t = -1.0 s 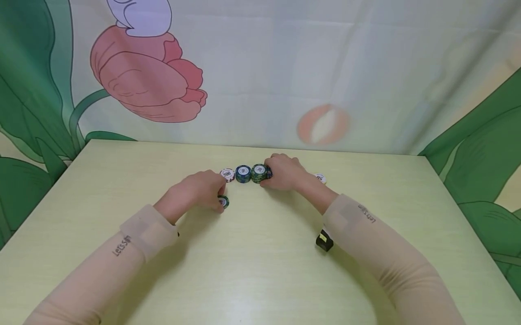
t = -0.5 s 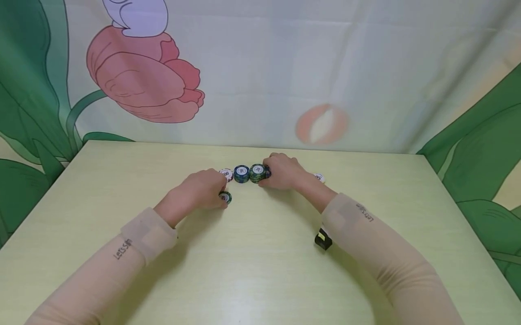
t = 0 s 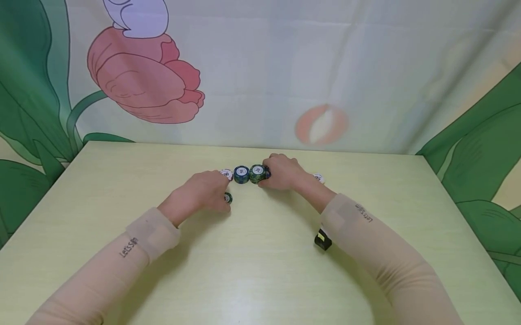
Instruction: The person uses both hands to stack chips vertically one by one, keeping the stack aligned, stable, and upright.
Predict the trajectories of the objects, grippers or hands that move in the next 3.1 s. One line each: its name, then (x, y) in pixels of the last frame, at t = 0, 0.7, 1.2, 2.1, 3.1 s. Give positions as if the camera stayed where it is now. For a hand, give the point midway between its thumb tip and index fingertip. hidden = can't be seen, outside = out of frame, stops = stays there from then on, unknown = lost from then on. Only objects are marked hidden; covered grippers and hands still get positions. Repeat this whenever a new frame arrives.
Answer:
green poker chip: (227, 198) (243, 184) (248, 176) (254, 171) (257, 168)
left hand: (222, 198) (237, 183) (243, 176) (247, 173) (250, 170)

